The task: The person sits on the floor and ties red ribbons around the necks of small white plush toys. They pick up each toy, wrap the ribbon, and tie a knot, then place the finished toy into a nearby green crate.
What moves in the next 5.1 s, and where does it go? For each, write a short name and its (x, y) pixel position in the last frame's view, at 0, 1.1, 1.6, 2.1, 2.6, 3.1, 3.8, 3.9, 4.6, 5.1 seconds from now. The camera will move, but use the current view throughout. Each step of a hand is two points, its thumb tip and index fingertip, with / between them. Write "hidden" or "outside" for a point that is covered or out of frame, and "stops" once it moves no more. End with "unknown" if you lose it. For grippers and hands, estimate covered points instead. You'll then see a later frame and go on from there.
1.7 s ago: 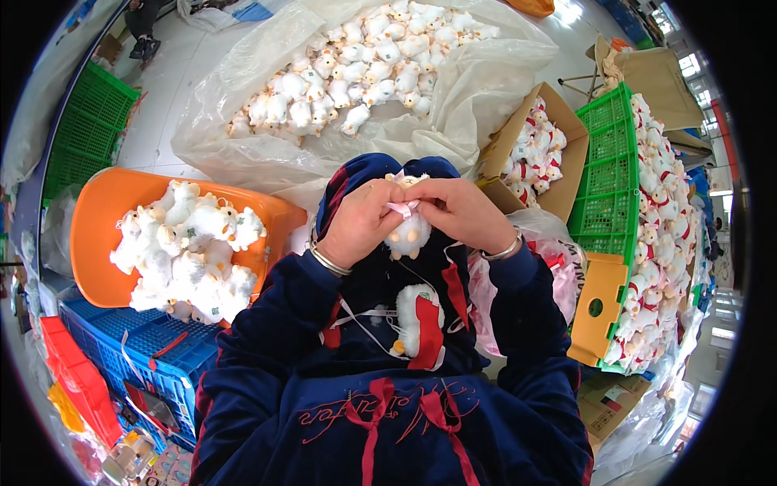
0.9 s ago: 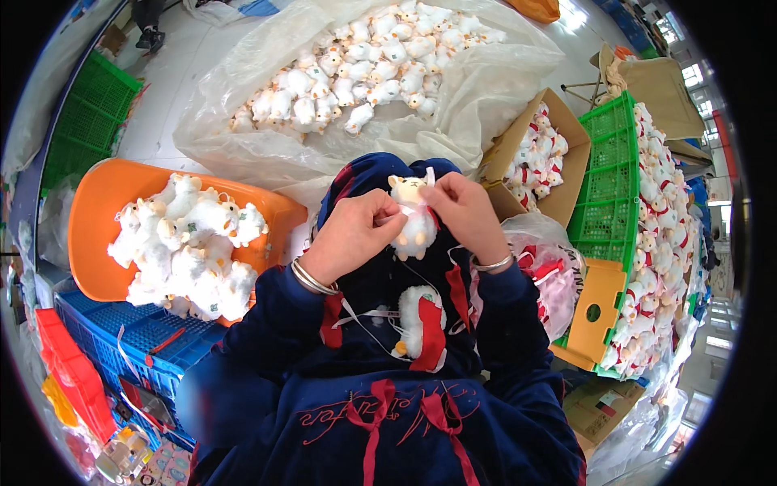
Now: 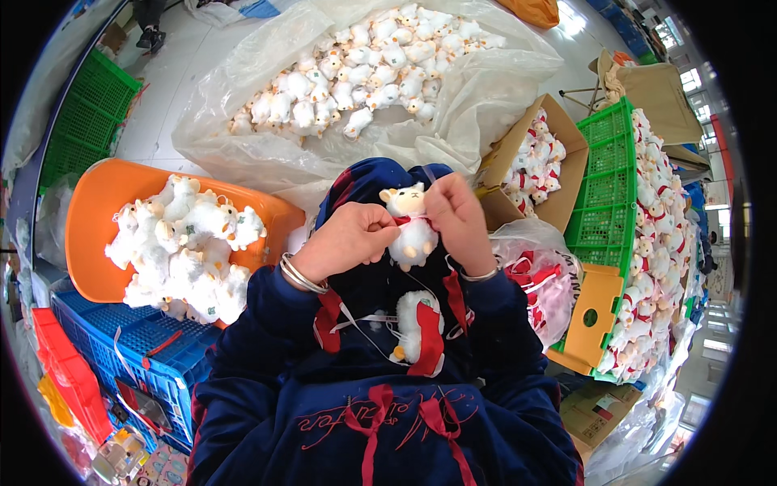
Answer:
red cape with pink ribbon: (412, 219) (412, 218) (418, 217) (430, 226) (426, 232) (424, 223) (430, 231) (430, 232) (426, 220) (423, 224)
left hand: (399, 231)/(394, 237) (410, 226)/(407, 225) (415, 224)/(417, 216) (410, 231)/(413, 225) (411, 240)/(413, 236) (413, 225)/(415, 222) (417, 232)/(421, 227) (418, 233)/(422, 229) (420, 222)/(419, 220) (417, 220)/(412, 225)
right hand: (426, 196)/(430, 196) (420, 223)/(420, 220) (428, 214)/(424, 218) (472, 195)/(464, 201) (433, 219)/(436, 233) (428, 227)/(423, 222) (430, 217)/(431, 218) (428, 212)/(430, 219) (428, 220)/(428, 215) (429, 229)/(429, 225)

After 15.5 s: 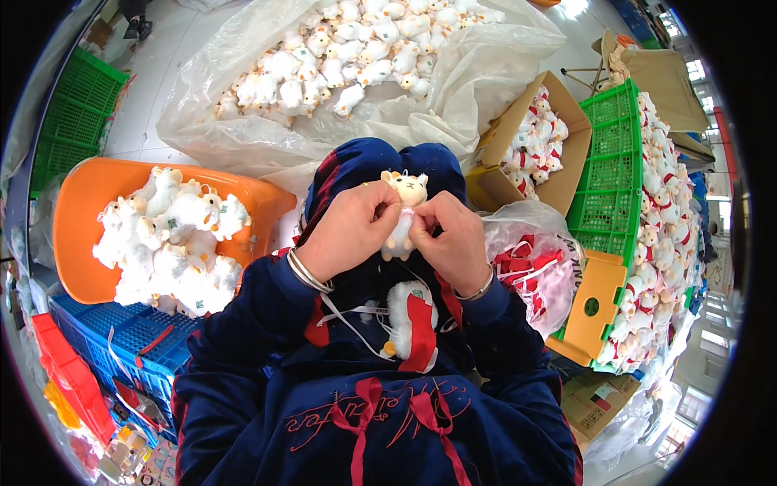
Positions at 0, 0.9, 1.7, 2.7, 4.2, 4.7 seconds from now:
red cape with pink ribbon: (407, 211) (410, 210) (407, 214) (396, 225) (404, 231) (406, 227)
left hand: (397, 207)/(390, 208) (399, 205)/(393, 206) (391, 211)/(388, 213) (381, 220)/(370, 229) (388, 228)/(386, 234) (396, 230)/(388, 236)
right hand: (413, 217)/(421, 216) (421, 207)/(417, 212) (422, 224)/(426, 218) (404, 241)/(407, 235) (412, 250)/(420, 241) (425, 227)/(423, 223)

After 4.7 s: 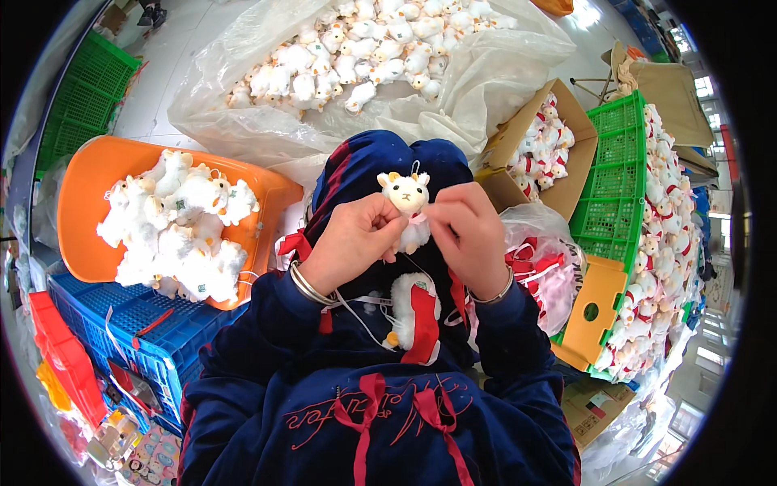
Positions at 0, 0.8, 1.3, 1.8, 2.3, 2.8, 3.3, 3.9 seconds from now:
right hand: (434, 220)/(433, 215) (458, 208)/(458, 191) (425, 238)/(433, 222) (438, 215)/(439, 196) (428, 223)/(420, 225) (418, 224)/(415, 232) (431, 221)/(428, 227) (426, 224)/(427, 231)

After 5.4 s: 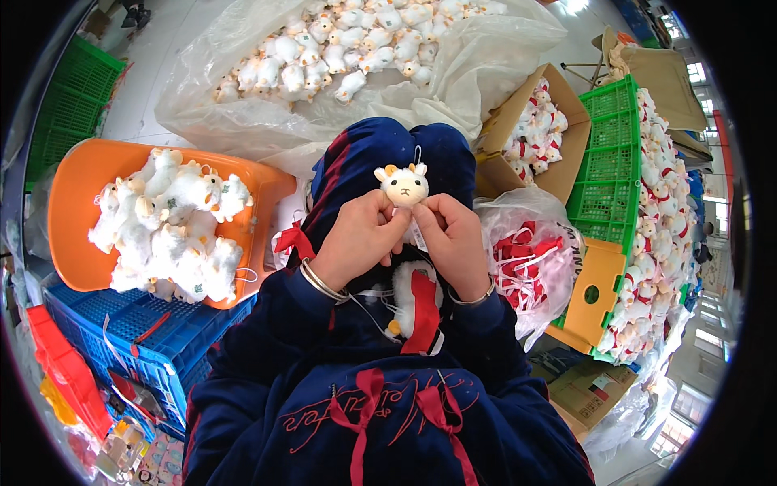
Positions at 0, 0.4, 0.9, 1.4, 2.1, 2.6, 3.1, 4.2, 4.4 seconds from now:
red cape with pink ribbon: (409, 211) (413, 209) (411, 207) (413, 212) (416, 213) (404, 208) (400, 209) (424, 204) (419, 203)
left hand: (408, 213)/(396, 223) (407, 209)/(402, 220) (405, 204)/(411, 218) (402, 210)/(408, 224) (412, 211)/(409, 220) (389, 207)/(384, 216) (383, 212)/(380, 205) (412, 205)/(403, 209) (404, 201)/(395, 198)
right hand: (419, 209)/(417, 215) (419, 206)/(420, 212) (421, 207)/(423, 205) (428, 199)/(422, 212) (421, 202)/(419, 210) (418, 204)/(416, 208) (415, 208)/(414, 210) (439, 195)/(440, 199) (431, 196)/(433, 199)

